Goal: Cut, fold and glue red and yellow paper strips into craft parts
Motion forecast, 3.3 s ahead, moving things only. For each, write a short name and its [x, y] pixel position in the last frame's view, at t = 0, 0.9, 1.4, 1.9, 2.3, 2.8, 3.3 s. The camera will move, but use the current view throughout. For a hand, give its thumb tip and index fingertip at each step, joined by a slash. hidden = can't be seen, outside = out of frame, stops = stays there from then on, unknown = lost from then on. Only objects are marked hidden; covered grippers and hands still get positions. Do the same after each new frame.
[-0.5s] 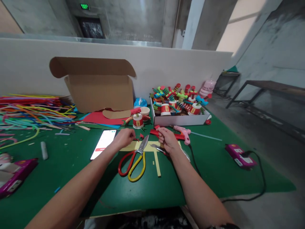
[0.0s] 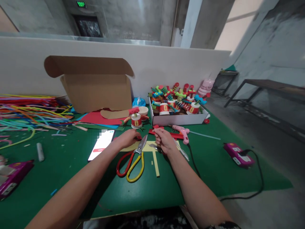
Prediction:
red paper scraps: [139, 137] [137, 132] [136, 128] [137, 137] [138, 138] [87, 189] hidden
left hand: [135, 139]/[141, 138] [149, 144]/[148, 146] [136, 132]/[136, 134] [133, 138]/[135, 140] [132, 136]/[134, 138] [92, 186]/[92, 192] unknown

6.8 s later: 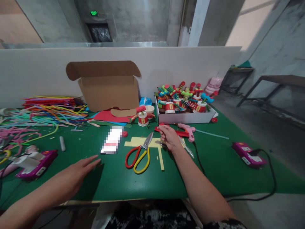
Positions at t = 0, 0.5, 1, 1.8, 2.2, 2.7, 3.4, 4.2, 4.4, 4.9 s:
folded red and yellow paper spring: hidden hidden hidden hidden hidden hidden hidden [155, 134] [153, 135] [150, 139]
left hand: [77, 185]/[98, 169] [121, 156]/[128, 156] [156, 155]/[154, 160] [149, 162]/[148, 165] [141, 134]/[141, 138] [140, 133]/[142, 135] [141, 209]/[141, 214] [141, 130]/[144, 131] [146, 135]/[150, 131] [148, 138]/[152, 137]
right hand: [158, 126]/[159, 129] [158, 126]/[159, 129] [158, 126]/[159, 129] [157, 127]/[159, 130] [154, 129]/[155, 132] [155, 129]/[155, 131] [156, 128]/[156, 131] [161, 123]/[153, 128] [158, 124]/[150, 129] [153, 127]/[146, 132]

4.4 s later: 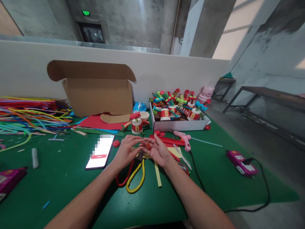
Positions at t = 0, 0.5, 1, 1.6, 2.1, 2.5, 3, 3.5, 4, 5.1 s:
folded red and yellow paper spring: [148, 146] [146, 150] [141, 145] [143, 142] [144, 144] [142, 144] [145, 142] [140, 143] [141, 145] [141, 146]
left hand: [141, 146]/[145, 141] [144, 149]/[147, 147] [141, 146]/[144, 144] [142, 145]/[141, 141] [140, 145]/[141, 143] [142, 147]/[144, 142] [142, 147]/[144, 139] [141, 145]/[143, 142] [141, 146]/[144, 142] [142, 148]/[145, 145]
right hand: [154, 133]/[146, 138] [149, 136]/[141, 142] [141, 145]/[142, 144] [142, 145]/[142, 140] [146, 138]/[141, 141] [142, 146]/[142, 144] [144, 145]/[143, 141] [143, 146]/[143, 142] [142, 145]/[141, 143] [141, 146]/[142, 146]

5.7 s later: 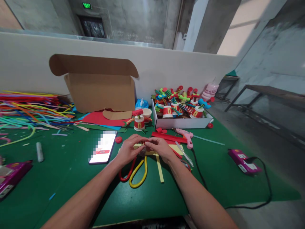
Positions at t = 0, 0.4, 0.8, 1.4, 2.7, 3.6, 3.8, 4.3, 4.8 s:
right hand: [145, 143]/[144, 143] [145, 142]/[145, 143] [144, 144]/[144, 144] [146, 142]/[147, 143] [144, 145]/[144, 145] [145, 144]/[145, 146] [146, 142]/[146, 144] [163, 133]/[160, 132] [160, 128]/[157, 129]

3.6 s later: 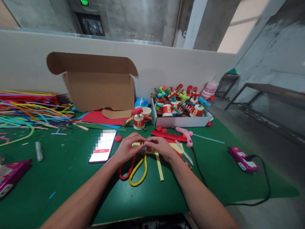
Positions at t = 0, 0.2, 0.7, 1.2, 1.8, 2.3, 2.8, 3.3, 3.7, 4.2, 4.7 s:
small red-handled scissors: [184, 162] [184, 162] [184, 162] [184, 162] [184, 162] [184, 162] [184, 162] [184, 162] [184, 162] [184, 162] [167, 160]
red bottle cap: [159, 128] [159, 128] [159, 128] [158, 128] [158, 128] [148, 133] [153, 133] stops
left hand: [145, 144]/[147, 142] [145, 143]/[146, 142] [144, 143]/[146, 142] [142, 143]/[144, 142] [143, 143]/[145, 142] [140, 140]/[141, 139] [135, 138]/[136, 138] [133, 132]/[132, 137] [131, 135]/[136, 132] [134, 136]/[138, 134] [162, 158]/[164, 155]
right hand: [144, 143]/[144, 144] [146, 141]/[146, 143] [163, 132]/[160, 131] [160, 126]/[156, 127] [160, 127]/[157, 127] [147, 134]/[147, 132] [152, 135]/[151, 131] [153, 129]/[151, 131] [152, 128]/[148, 130] [164, 124]/[158, 129] [171, 120]/[165, 125]

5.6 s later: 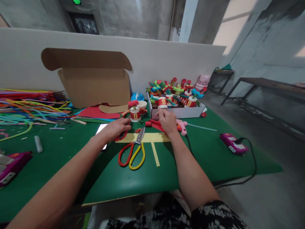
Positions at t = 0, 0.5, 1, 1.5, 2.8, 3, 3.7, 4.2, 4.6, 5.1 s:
narrow yellow paper strip: [155, 155] [155, 155] [156, 144] [139, 133] [139, 132] [138, 132] [138, 134] [138, 133] [137, 132] [134, 132]
small red-handled scissors: [121, 136] [119, 143] hidden hidden hidden hidden hidden hidden hidden hidden
left hand: [126, 128]/[132, 129] [130, 126]/[139, 125] [138, 125]/[140, 124] [145, 128]/[145, 136] [142, 127]/[143, 133] [139, 127]/[141, 133] [141, 129]/[142, 135] [141, 127]/[142, 133] [142, 127]/[141, 132] [143, 127]/[139, 132]
right hand: [159, 109]/[156, 116] [149, 135]/[156, 138] [145, 135]/[148, 134] [139, 123]/[141, 121] [146, 114]/[142, 122] [142, 121]/[137, 122] [140, 123]/[136, 124] [141, 121]/[139, 122] stops

